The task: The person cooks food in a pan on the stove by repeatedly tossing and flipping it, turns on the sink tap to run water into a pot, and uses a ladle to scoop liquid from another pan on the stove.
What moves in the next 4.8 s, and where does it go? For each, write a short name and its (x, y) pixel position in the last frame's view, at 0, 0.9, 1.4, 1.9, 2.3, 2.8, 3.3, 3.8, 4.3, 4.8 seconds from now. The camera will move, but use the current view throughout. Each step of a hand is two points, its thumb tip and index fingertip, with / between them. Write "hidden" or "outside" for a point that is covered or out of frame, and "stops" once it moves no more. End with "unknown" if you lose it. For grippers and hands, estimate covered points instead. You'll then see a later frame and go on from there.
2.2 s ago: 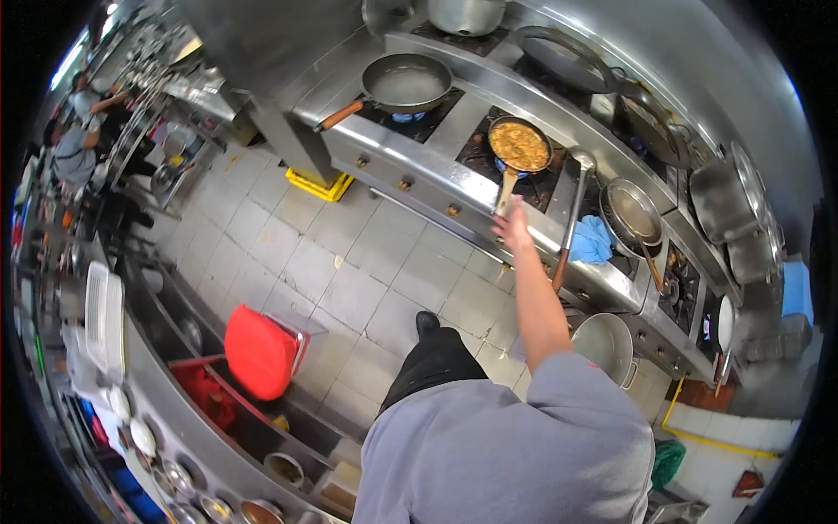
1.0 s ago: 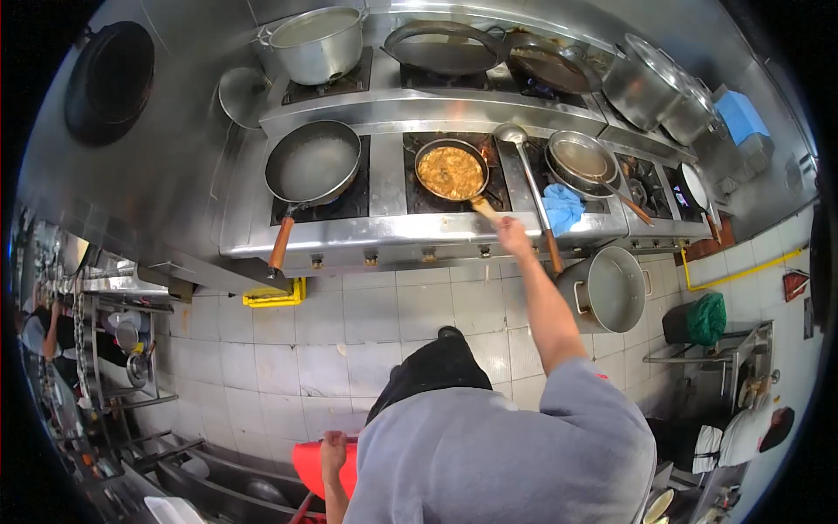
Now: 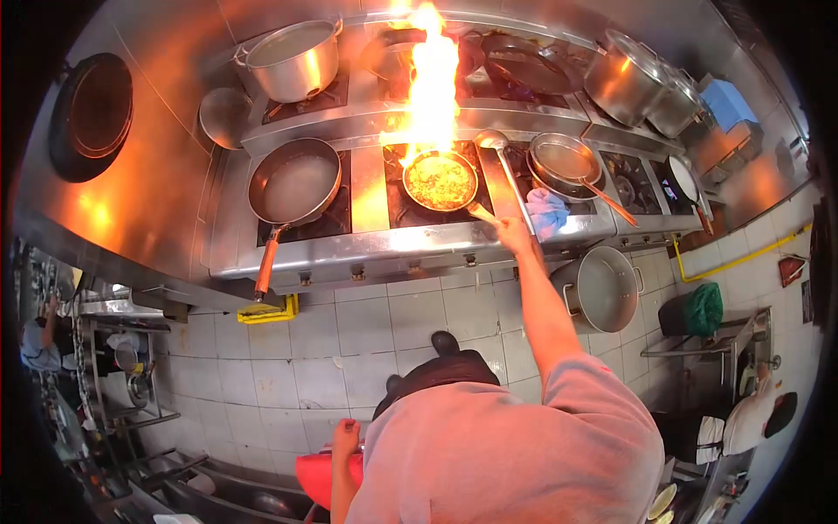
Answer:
small wooden-handled frying pan with omelette: (440, 181) (436, 174) (434, 183) (437, 182) (441, 174) outside (443, 167) (443, 176) (436, 172) (436, 173)
left hand: (359, 421)/(354, 419) (353, 450)/(354, 454) (345, 426)/(346, 428) (364, 441)/(367, 444) (357, 431)/(358, 431) (368, 423)/(367, 424) (365, 432)/(366, 433) (372, 440)/(372, 440) (349, 449)/(352, 451) (354, 445)/(350, 447)
right hand: (495, 221)/(496, 225) (477, 330)/(477, 332) (477, 229)/(478, 239) (476, 234)/(479, 238) (471, 222)/(472, 238) (500, 73)/(508, 92) (479, 214)/(481, 230) (461, 229)/(457, 237) (464, 221)/(464, 231) (486, 408)/(489, 407)

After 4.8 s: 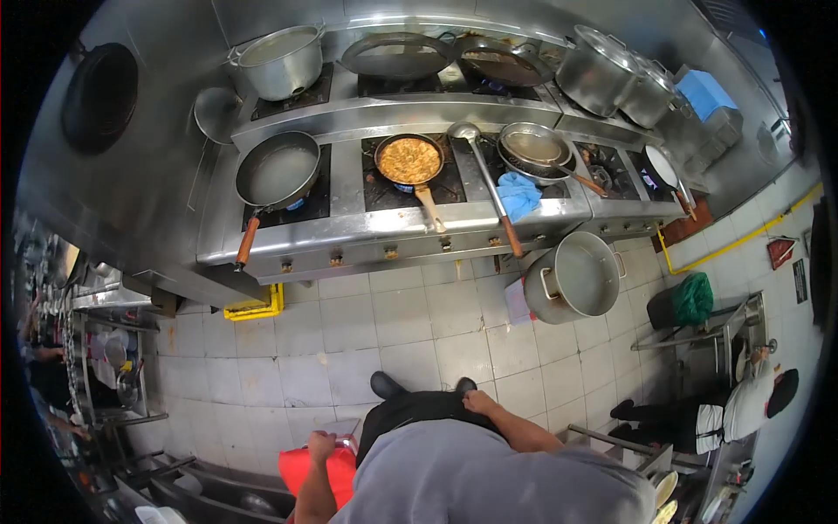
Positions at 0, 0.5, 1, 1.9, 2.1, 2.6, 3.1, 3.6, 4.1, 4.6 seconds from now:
left hand: (332, 432)/(328, 435) (444, 418)/(438, 415) (456, 422)/(450, 423) (372, 467)/(368, 464) (371, 475)/(368, 476) (297, 455)/(295, 451) (375, 427)/(371, 423) (322, 444)/(322, 449) (376, 428)/(378, 430) (394, 435)/(393, 437)
right hand: (466, 393)/(469, 393) (516, 415)/(515, 409) (532, 426)/(530, 420) (478, 424)/(478, 420) (448, 430)/(446, 425) (496, 429)/(496, 425) (500, 423)/(502, 424) (488, 400)/(491, 401) (469, 254)/(466, 263) (464, 198)/(468, 205)

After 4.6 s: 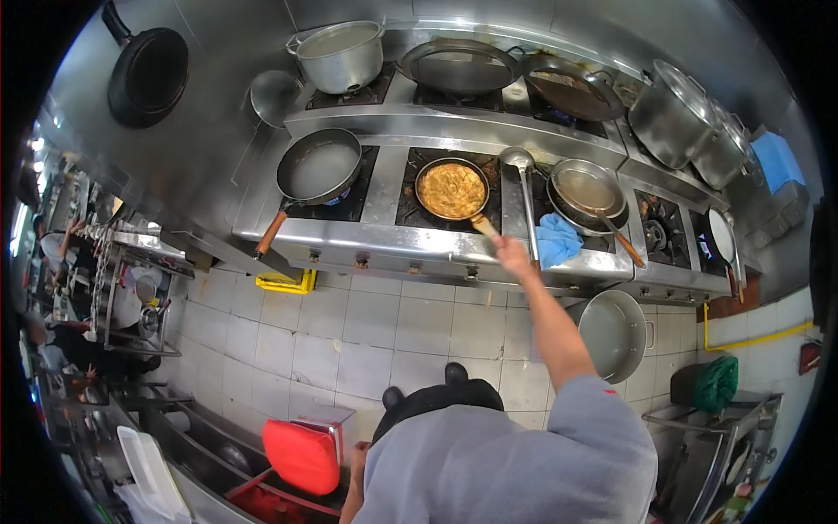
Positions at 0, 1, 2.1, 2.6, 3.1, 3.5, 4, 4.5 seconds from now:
left hand: (368, 440)/(368, 441) (354, 453)/(356, 452) (329, 444)/(327, 442) (377, 425)/(374, 421) (417, 450)/(411, 451) (419, 454)/(413, 453) (376, 427)/(372, 428) (338, 442)/(338, 444)
right hand: (495, 233)/(499, 240) (490, 232)/(496, 235) (483, 446)/(486, 446) (471, 453)/(476, 454) (532, 484)/(530, 490) (513, 471)/(514, 475) (511, 423)/(511, 428) (476, 324)/(475, 323)

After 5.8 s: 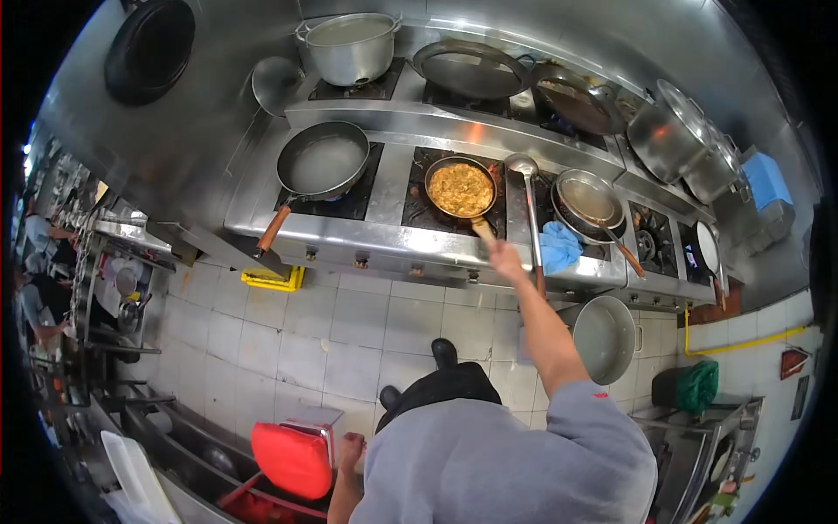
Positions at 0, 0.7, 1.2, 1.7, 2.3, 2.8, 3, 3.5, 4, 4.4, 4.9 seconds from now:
small wooden-handled frying pan with omelette: (461, 189) (465, 188) (461, 190) (457, 190) (458, 187) (458, 187) (460, 187) (468, 92) (456, 111) (462, 187) (461, 184)
left hand: (360, 432)/(360, 433) (353, 438)/(354, 439) (356, 434)/(356, 434) (354, 429)/(354, 429) (354, 436)/(354, 433) (355, 441)/(354, 445) (344, 430)/(344, 432) (354, 438)/(354, 440) (346, 419)/(346, 420) (361, 446)/(360, 445) (354, 454)/(353, 454)
right hand: (492, 239)/(496, 246) (475, 246)/(480, 251) (486, 246)/(492, 249) (483, 245)/(487, 251) (481, 275)/(470, 291) (481, 277)/(473, 281) (470, 236)/(465, 247) (498, 170)/(505, 184) (490, 173)/(490, 192) (474, 240)/(472, 250) (468, 238)/(464, 252)

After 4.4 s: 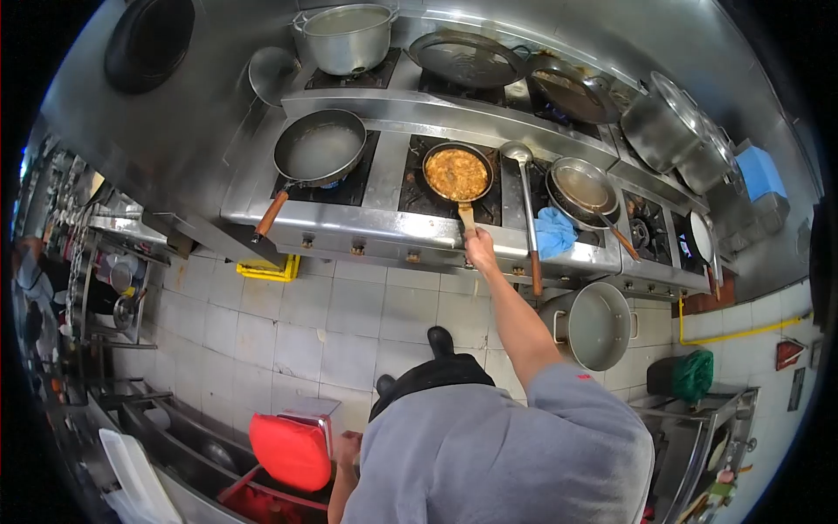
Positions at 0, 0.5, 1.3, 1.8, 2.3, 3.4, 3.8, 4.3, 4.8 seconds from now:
left hand: (360, 433)/(359, 433) (353, 442)/(352, 443) (350, 419)/(351, 421) (415, 431)/(408, 436) (426, 437)/(421, 438) (415, 448)/(411, 449) (414, 445)/(410, 444) (421, 462)/(416, 461) (425, 462)/(421, 461)
right hand: (470, 224)/(469, 235) (465, 222)/(461, 236) (492, 407)/(492, 402) (506, 403)/(506, 397) (542, 396)/(543, 398) (528, 405)/(529, 405) (535, 406)/(535, 406) stops

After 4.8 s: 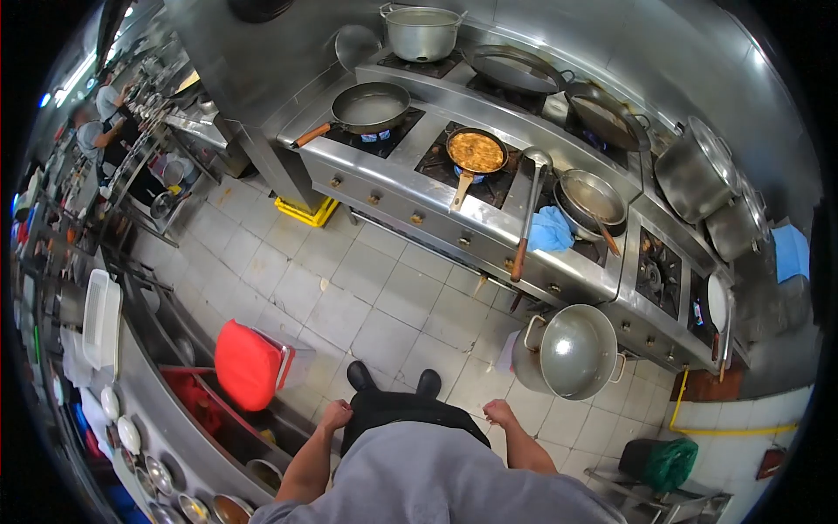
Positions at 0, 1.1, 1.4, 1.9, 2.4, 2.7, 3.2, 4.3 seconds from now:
left hand: (349, 409)/(347, 408) (321, 407)/(320, 406) (309, 398)/(309, 396) (262, 415)/(266, 416) (299, 440)/(301, 440) (287, 434)/(289, 434) (285, 382)/(288, 385) (289, 326)/(291, 330)
right hand: (484, 406)/(485, 406) (456, 397)/(458, 400) (425, 380)/(427, 380) (369, 353)/(368, 353) (335, 342)/(338, 342) (349, 339)/(350, 339) (435, 281)/(430, 288) (478, 196)/(478, 210)

